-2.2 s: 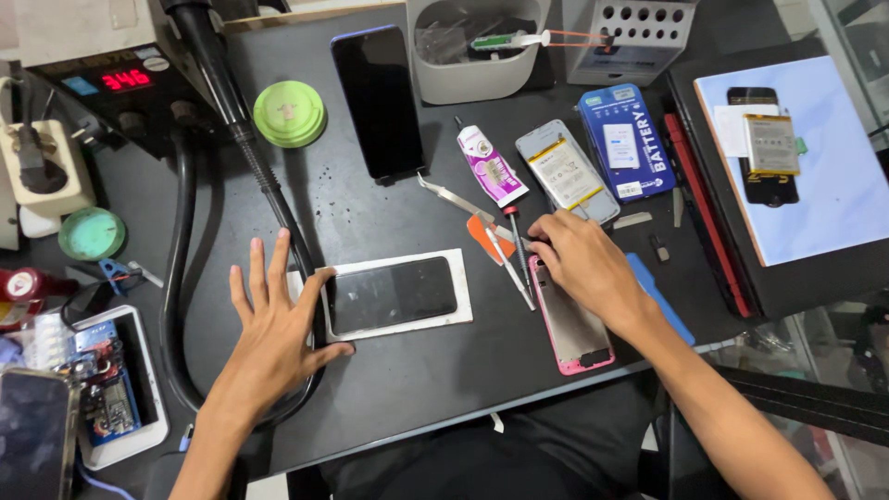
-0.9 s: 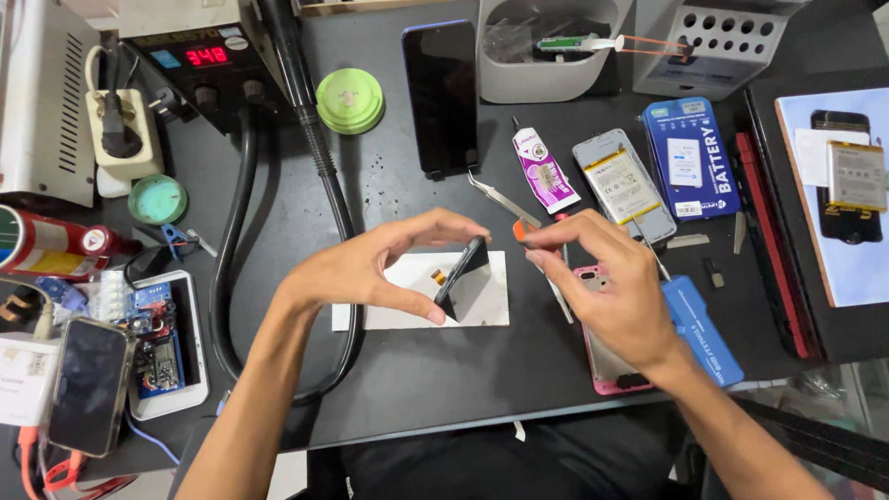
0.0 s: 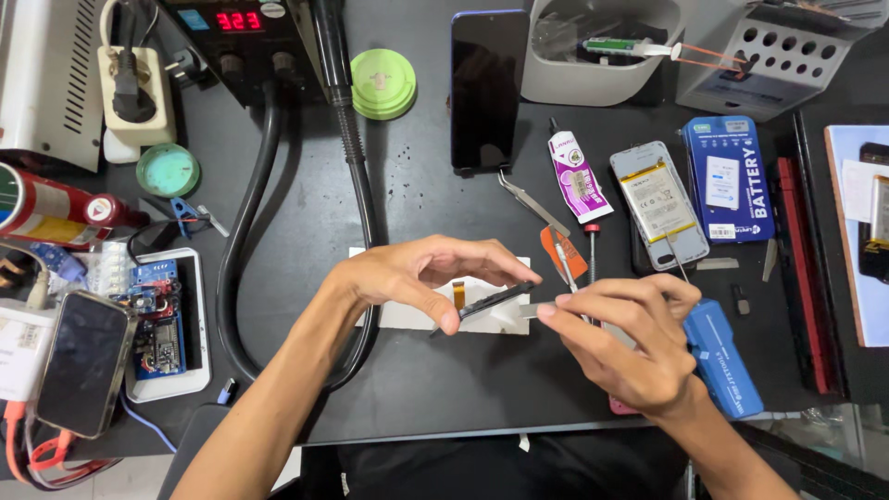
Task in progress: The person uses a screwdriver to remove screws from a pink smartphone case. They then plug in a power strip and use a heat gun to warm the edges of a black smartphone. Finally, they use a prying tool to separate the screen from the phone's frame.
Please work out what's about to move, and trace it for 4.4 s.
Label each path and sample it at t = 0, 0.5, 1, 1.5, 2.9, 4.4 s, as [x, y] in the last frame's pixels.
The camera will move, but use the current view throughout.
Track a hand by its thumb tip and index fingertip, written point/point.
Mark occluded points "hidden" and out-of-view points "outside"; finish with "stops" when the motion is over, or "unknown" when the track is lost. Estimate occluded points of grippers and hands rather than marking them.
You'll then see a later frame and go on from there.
black phone screen assembly: [486, 303] [489, 304] [490, 303] [489, 317] [492, 324] [476, 312]
thin metal blade: [531, 311] [528, 301] [523, 298] hidden [519, 325] hidden
left hand: [453, 339]/[530, 279] [451, 341]/[529, 282] [455, 341]/[530, 283] [452, 349]/[530, 302] [452, 354]/[537, 314] [467, 328]/[450, 303]
right hand: [549, 315]/[548, 310] [548, 309]/[542, 305] [556, 322]/[539, 304] [577, 321]/[544, 303] [578, 361]/[543, 319] [525, 360]/[518, 329]

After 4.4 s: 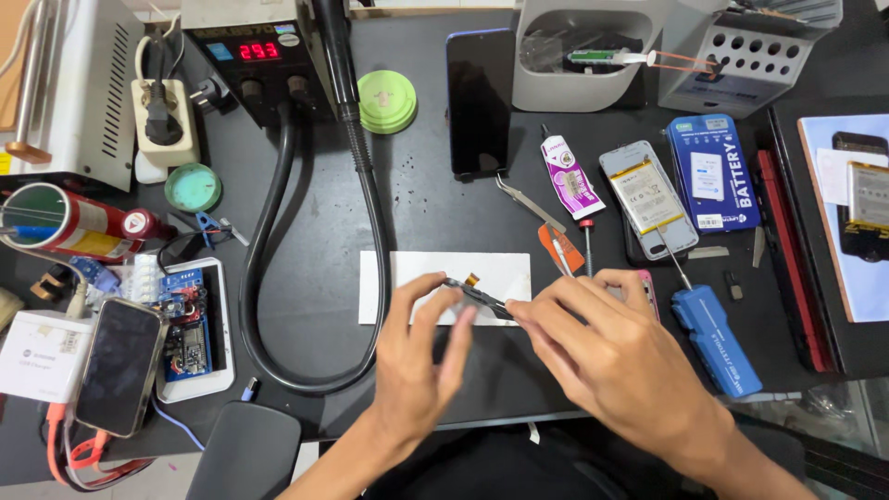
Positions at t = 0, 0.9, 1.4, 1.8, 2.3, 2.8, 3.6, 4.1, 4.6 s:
orange prying card: [560, 249] [560, 249] [560, 249] [560, 249] [554, 245] [548, 248] [552, 246] [555, 254] [546, 361]
thin metal blade: hidden hidden [545, 329] [563, 328] [563, 328] [563, 328] [563, 328] [563, 328] hidden
left hand: [472, 314]/[455, 289] [517, 336]/[497, 305] [514, 321]/[489, 295] [517, 317]/[489, 292] [519, 314]/[490, 291] [518, 311]/[489, 289] [520, 315]/[491, 290] [521, 317]/[492, 290] [527, 312]/[499, 287]
right hand: [526, 337]/[518, 308] [539, 338]/[532, 315] [553, 332]/[554, 325] [568, 265]/[567, 250] [549, 274]/[567, 235] [544, 275]/[558, 244] [543, 278]/[562, 221] [540, 274]/[558, 235] [560, 334]/[560, 320]

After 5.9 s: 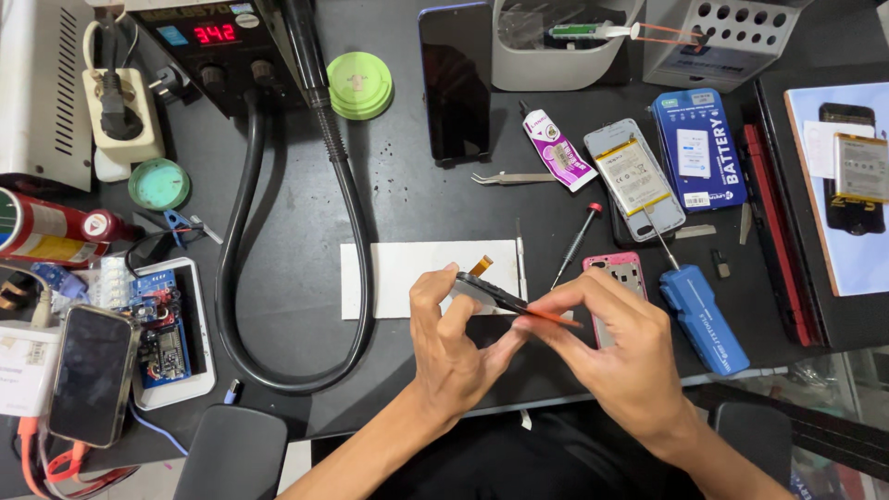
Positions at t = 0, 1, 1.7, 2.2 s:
orange prying card: [553, 318] [533, 340] [513, 367] [508, 354]
left hand: [528, 319]/[471, 295] [525, 321]/[473, 291] [514, 313]/[486, 284] [518, 316]/[491, 282]
right hand: [525, 324]/[539, 302] [552, 323]/[533, 307] [524, 346]/[531, 336] [525, 338]/[525, 326]

